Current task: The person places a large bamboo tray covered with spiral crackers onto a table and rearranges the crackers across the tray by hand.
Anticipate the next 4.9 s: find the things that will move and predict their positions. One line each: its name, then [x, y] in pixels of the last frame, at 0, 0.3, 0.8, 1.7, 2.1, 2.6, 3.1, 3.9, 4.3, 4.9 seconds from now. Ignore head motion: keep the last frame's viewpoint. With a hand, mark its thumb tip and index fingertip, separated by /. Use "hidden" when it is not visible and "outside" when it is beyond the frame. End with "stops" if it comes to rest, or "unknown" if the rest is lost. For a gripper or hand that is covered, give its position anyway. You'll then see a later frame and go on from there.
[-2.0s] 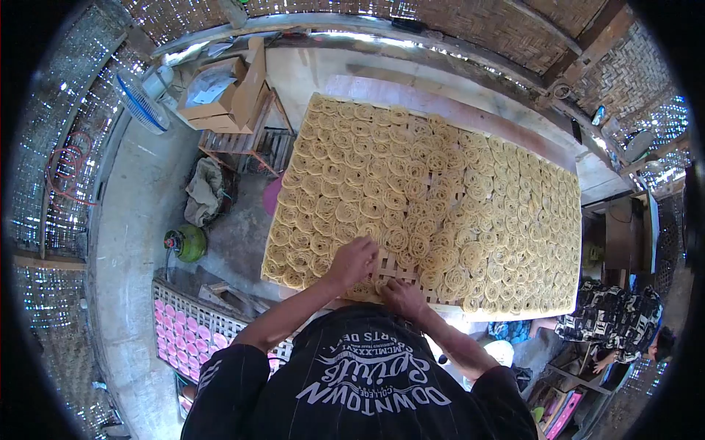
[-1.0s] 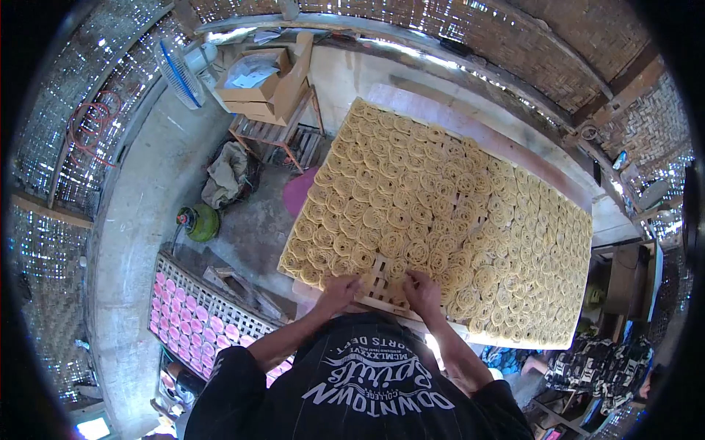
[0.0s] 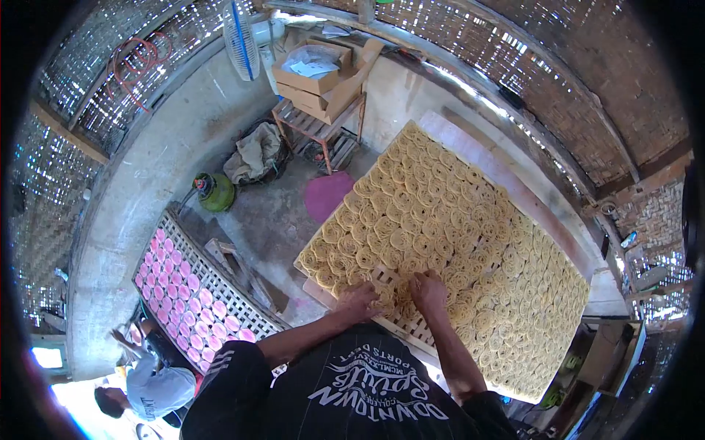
yellow spiral cracker: hidden hidden hidden hidden hidden [323, 256] [332, 284] stops
left hand: [378, 308]/[375, 298] [354, 281]/[348, 268] [362, 280]/[358, 272] [348, 273]/[343, 261] [340, 264]/[336, 256] [332, 267]/[327, 247] [321, 281]/[326, 274] [325, 259]/[310, 246] [322, 249]/[316, 243] [315, 266]/[310, 252]
right hand: [412, 280]/[416, 276] [365, 264]/[359, 250] [385, 264]/[384, 255] [356, 254]/[358, 249] [376, 253]/[378, 250] [356, 260]/[352, 249] [338, 298]/[337, 280] [334, 241]/[323, 235] [345, 233]/[342, 224] [341, 262]/[338, 251]

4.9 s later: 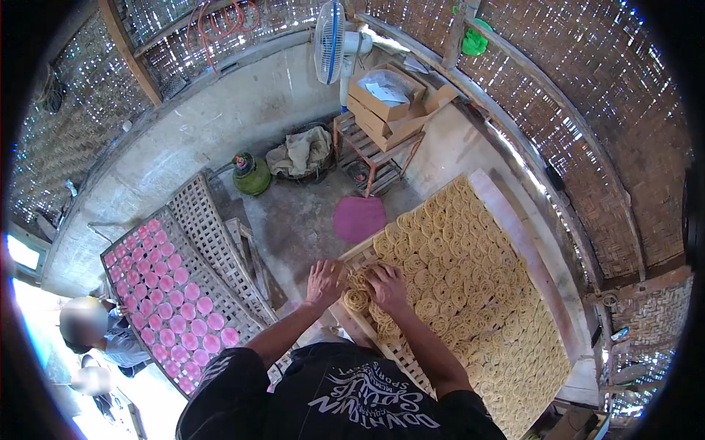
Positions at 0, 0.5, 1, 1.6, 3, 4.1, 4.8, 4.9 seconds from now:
yellow spiral cracker: [355, 299] [336, 273] stops
left hand: [342, 279]/[342, 265] [348, 286]/[350, 281] [403, 300]/[408, 290] [417, 304]/[421, 284] [421, 284]/[419, 275] [429, 323]/[442, 309] [413, 296]/[418, 279] [406, 288]/[409, 270]
right hand: [367, 283]/[367, 272] [369, 279]/[368, 268] [418, 321]/[430, 309] [427, 306]/[442, 292] [452, 300]/[455, 297] [472, 306]/[465, 306] [457, 310]/[469, 305] [435, 302]/[448, 292]

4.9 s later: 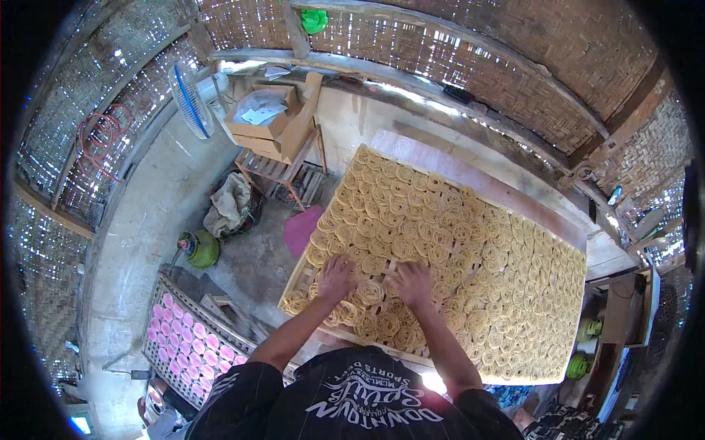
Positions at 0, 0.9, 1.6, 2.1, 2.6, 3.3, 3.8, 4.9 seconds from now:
left hand: [358, 282]/[352, 264] [346, 235]/[336, 223] [349, 265]/[348, 262] [313, 249]/[303, 245] [317, 237]/[313, 236] [315, 234]/[314, 233] [311, 243]/[308, 238] [306, 253]/[300, 244]
right hand: [390, 281]/[399, 266] [407, 236]/[405, 233] [381, 266]/[385, 260] [337, 260]/[344, 248] [332, 254]/[334, 244] [377, 257]/[381, 247] [373, 263]/[372, 253] [339, 255]/[339, 248]

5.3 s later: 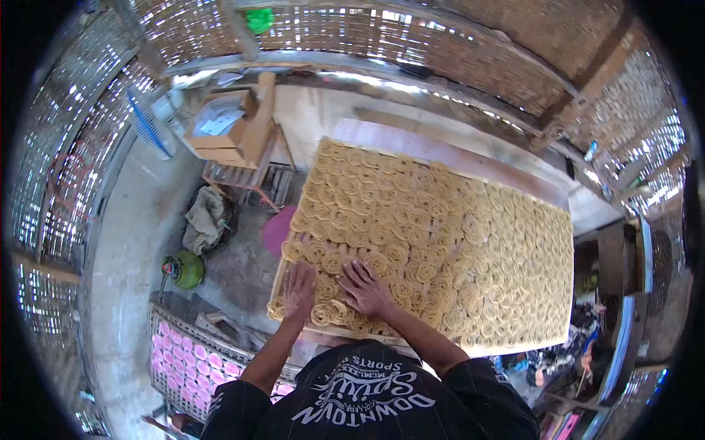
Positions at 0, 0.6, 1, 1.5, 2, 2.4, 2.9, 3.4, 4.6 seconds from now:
yellow spiral cracker: hidden hidden hidden hidden hidden hidden [388, 167] [386, 153] [398, 168]
yellow spiral cracker: hidden hidden hidden hidden hidden hidden hidden [404, 201] [430, 183]
left hand: [312, 286]/[310, 268] [378, 280]/[378, 260] [384, 281]/[385, 261] [409, 265]/[404, 244] [387, 169]/[384, 156] [384, 165]/[381, 158] [389, 174]/[389, 165] [385, 147]/[382, 149] [406, 150]/[401, 136]
right hand: [343, 299]/[338, 277] [374, 295]/[382, 278] [408, 276]/[423, 254] [424, 212]/[428, 192] [405, 168]/[407, 150] [413, 180]/[420, 166] [399, 185]/[406, 177] [405, 202]/[412, 192] [434, 198]/[438, 189]

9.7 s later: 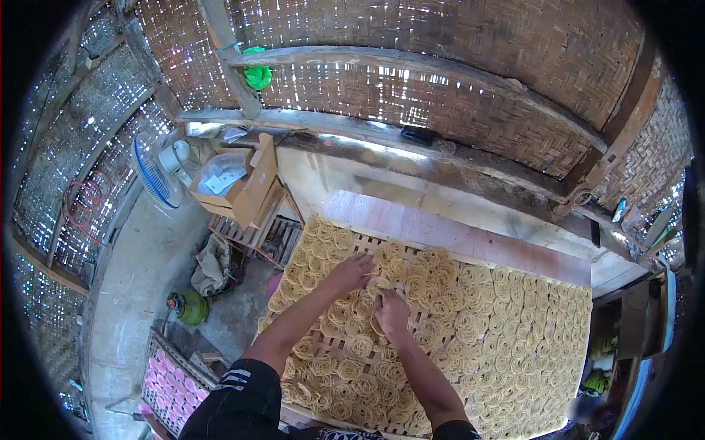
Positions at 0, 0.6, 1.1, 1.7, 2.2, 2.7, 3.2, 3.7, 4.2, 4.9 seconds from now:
left hand: [370, 275]/[373, 264] [350, 293]/[352, 278] [354, 290]/[354, 278] [350, 295]/[342, 281] [339, 281]/[337, 278] [335, 317]/[330, 306] [339, 313]/[333, 301] [346, 314]/[342, 303] [340, 327]/[342, 310] [327, 325]/[327, 316]
right hand: [374, 299]/[380, 286] [397, 278]/[407, 273] [351, 312]/[361, 304] [384, 301]/[397, 298] [380, 319]/[391, 308] [351, 334]/[361, 323] [371, 309]/[370, 318] [365, 346]/[375, 333] [359, 350]/[367, 340] [374, 341]/[378, 333]

